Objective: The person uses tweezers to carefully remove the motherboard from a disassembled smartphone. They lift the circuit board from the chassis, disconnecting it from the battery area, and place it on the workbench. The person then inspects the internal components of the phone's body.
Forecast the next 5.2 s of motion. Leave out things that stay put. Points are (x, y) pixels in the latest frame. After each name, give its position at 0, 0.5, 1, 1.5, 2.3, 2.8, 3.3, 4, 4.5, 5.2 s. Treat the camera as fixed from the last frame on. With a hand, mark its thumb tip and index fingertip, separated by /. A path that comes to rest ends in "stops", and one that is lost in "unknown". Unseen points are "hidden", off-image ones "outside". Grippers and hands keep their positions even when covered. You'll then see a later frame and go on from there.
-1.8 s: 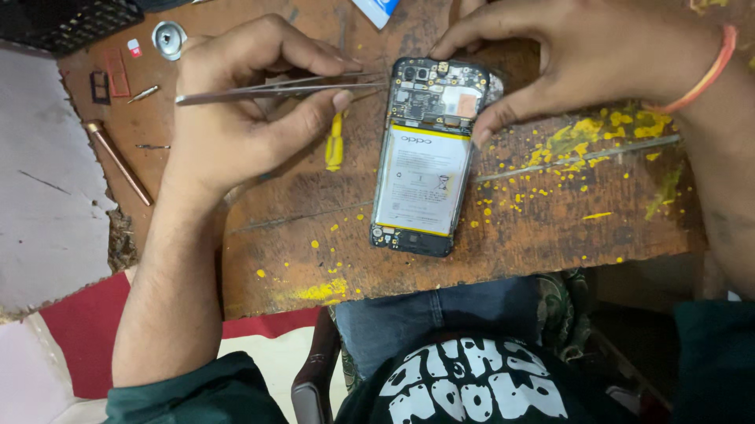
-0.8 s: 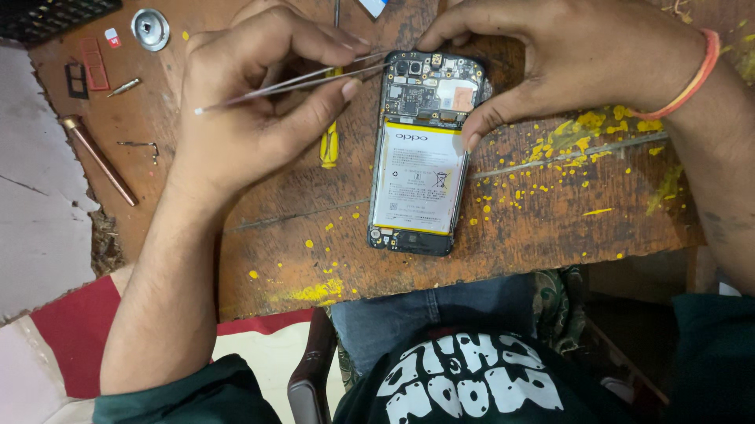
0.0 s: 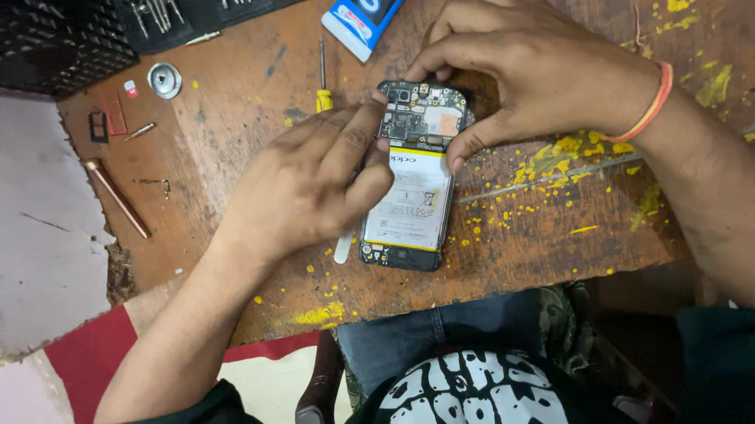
metal tweezers: (350, 226) (354, 231) (352, 232) (350, 229) (348, 229) (348, 227) (350, 226) (342, 174) (339, 165) (322, 162)
phone motherboard: (422, 113) (425, 105) (426, 101) (424, 94) (417, 95) stops
opened smartphone body with battery: (412, 177) (415, 168) (415, 164) (416, 158) (416, 159) (413, 158) (412, 161) stops
left hand: (372, 164)/(365, 157) (370, 168)/(360, 164) (369, 170)/(354, 168) (362, 164)/(347, 163) (363, 163)/(354, 159) (361, 159)/(352, 155) (363, 158)/(357, 154) (384, 160)/(369, 142) (389, 162)/(372, 147) (383, 132)/(349, 106)
right hand: (458, 167)/(420, 72) (466, 156)/(415, 67) (469, 163)/(406, 60) (468, 153)/(417, 54) (469, 147)/(430, 56) (460, 139)/(449, 56) (458, 141)/(459, 57) (460, 149)/(465, 59) (459, 145)/(456, 64) (457, 83)/(469, 78)

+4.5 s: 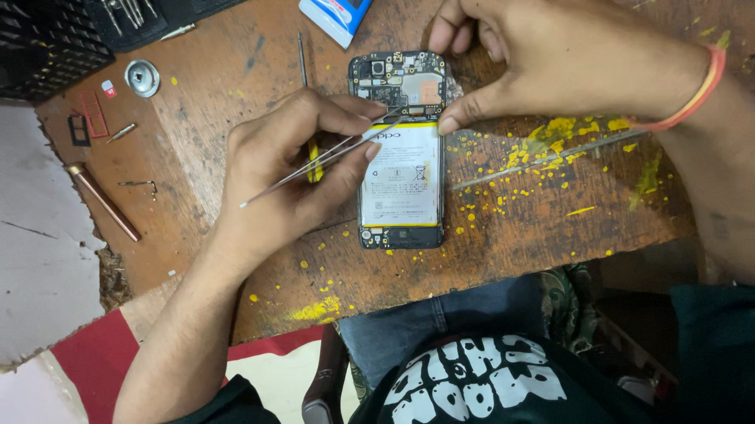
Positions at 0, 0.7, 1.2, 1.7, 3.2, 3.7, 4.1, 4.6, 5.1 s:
metal tweezers: (321, 159) (299, 155) (333, 182) (360, 177) (351, 125) (353, 105) stops
phone motherboard: (399, 84) (399, 81) (411, 68) (406, 68) (412, 73) stops
left hand: (372, 152)/(353, 137) (361, 121)/(322, 96) (387, 138)/(374, 121) (401, 152)/(401, 127) (394, 123)/(401, 87) (398, 107)/(406, 77) (386, 99)/(387, 76) (395, 95)/(411, 86) (391, 93)/(402, 81)
right hand: (447, 132)/(438, 47) (440, 67)/(453, 61) (446, 68)/(440, 52) (447, 49)/(441, 53) (453, 71)/(449, 64) (456, 73)/(440, 67) (455, 68)/(439, 63) (450, 70)/(440, 62) (451, 73)/(441, 64)

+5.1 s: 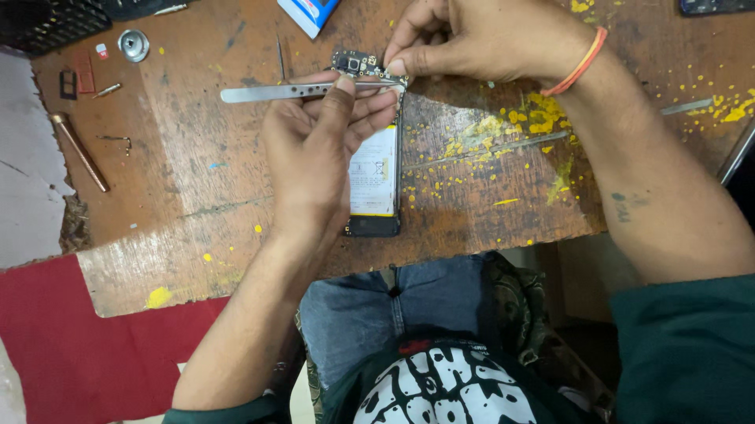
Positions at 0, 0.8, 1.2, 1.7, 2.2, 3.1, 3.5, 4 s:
metal tweezers: (307, 90) (307, 90) (307, 93) (315, 111) (281, 85) (311, 72) (308, 63) (313, 62)
phone motherboard: (368, 73) (363, 66) (364, 69) (361, 75) (363, 80) (345, 81) (344, 79) (347, 74)
left hand: (341, 78)/(353, 73) (340, 78)/(357, 74) (341, 79)/(348, 73) (353, 105)/(346, 88) (299, 72)/(300, 55) (332, 86)/(320, 45) (333, 86)/(315, 38) (327, 86)/(315, 35)
right hand: (395, 71)/(391, 66) (396, 64)/(396, 61) (394, 72)/(392, 69) (394, 75)/(395, 66) (397, 73)/(391, 64) (389, 91)/(409, 73) (384, 82)/(405, 81) (371, 92)/(404, 93)

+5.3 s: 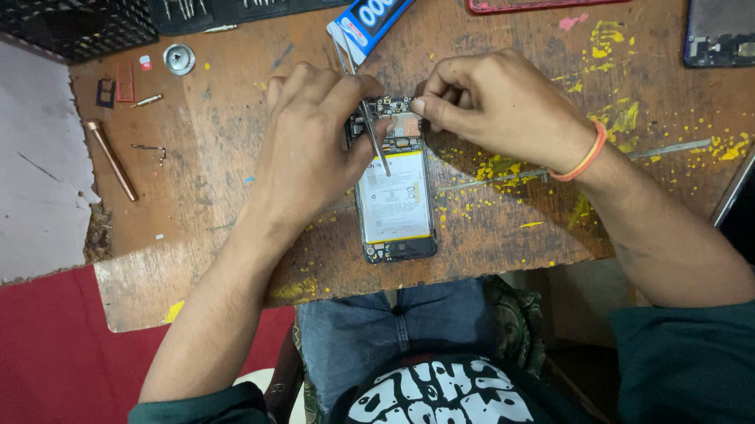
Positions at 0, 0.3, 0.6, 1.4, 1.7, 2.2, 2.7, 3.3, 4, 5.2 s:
metal tweezers: (365, 112) (361, 110) (362, 109) (368, 103) (345, 103) (256, 79) (154, 91) (277, 106) (301, 84) (228, 111)
phone motherboard: (387, 119) (383, 120) (384, 120) (383, 118) (380, 113) (324, 90) (224, 103) (378, 109) (387, 110) (282, 167)
left hand: (383, 129)/(376, 89) (383, 129)/(372, 92) (379, 130)/(374, 91) (393, 132)/(377, 90) (372, 110)/(355, 85) (301, 68)/(281, 48) (198, 75)/(182, 63) (328, 128)/(310, 87) (336, 104)/(335, 63) (281, 210)/(243, 149)
right hand: (420, 107)/(429, 105) (428, 114)/(437, 110) (421, 146)/(432, 121) (432, 148)/(429, 136) (437, 143)/(437, 134) (436, 152)/(439, 132) (440, 124)/(444, 113) (420, 123)/(405, 93) (423, 116)/(423, 112) (404, 126)/(397, 104)

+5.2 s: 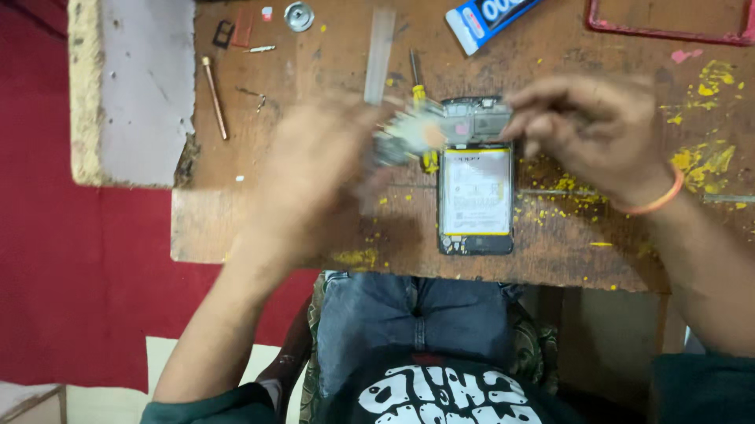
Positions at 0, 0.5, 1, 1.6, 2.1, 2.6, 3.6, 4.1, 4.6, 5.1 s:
metal tweezers: (377, 71) (303, 98) (270, 115) (452, 94) (453, 100) (431, 62) (481, 117) (474, 103) (408, 22) (417, 80)
phone motherboard: (408, 133) (334, 113) (336, 106) stops
opened smartphone body with battery: (475, 177) (475, 177) (473, 182) (481, 192) (484, 186) (480, 185) (510, 169) (521, 167) (553, 124) (550, 92)
left hand: (386, 175)/(383, 107) (334, 149)/(321, 84) (327, 150)/(307, 119) (460, 159)/(466, 125) (433, 163)/(466, 128) (410, 134)/(448, 86) (428, 236)/(513, 131) (439, 224)/(496, 117) (461, 185)/(460, 37) (481, 165)/(458, 37)
right hand: (524, 121)/(518, 101) (533, 133)/(528, 102) (527, 142)/(523, 131) (531, 150)/(525, 134) (526, 167)/(517, 148) (523, 163)/(516, 141) unknown

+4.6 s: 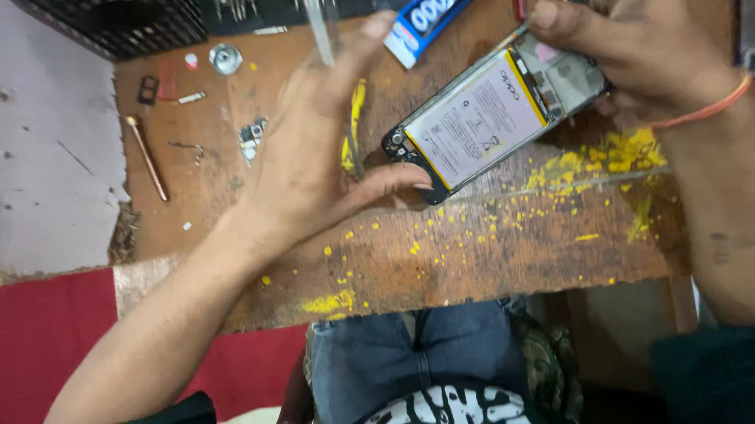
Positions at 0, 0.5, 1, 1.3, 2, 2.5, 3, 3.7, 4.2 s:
metal tweezers: (319, 26) (341, 85) (353, 94) (354, 96) (355, 96) (363, 100) (359, 98) stops
opened smartphone body with battery: (495, 112) (484, 78) (480, 90) (481, 92) (482, 92) (490, 94) (491, 89) stops
left hand: (416, 189)/(374, 31) (428, 163)/(372, 32) (435, 208)/(370, 44) (436, 209)/(368, 43) (436, 206)/(370, 51) (435, 206)/(376, 59) (434, 195)/(375, 54) (430, 189)/(375, 51) (429, 188)/(370, 54)
right hand: (544, 20)/(544, 31) outside/(616, 9) outside/(594, 19) outside/(592, 27) outside/(597, 40) outside/(598, 40) outside/(602, 46) (593, 11)/(600, 54) (594, 15)/(600, 57)

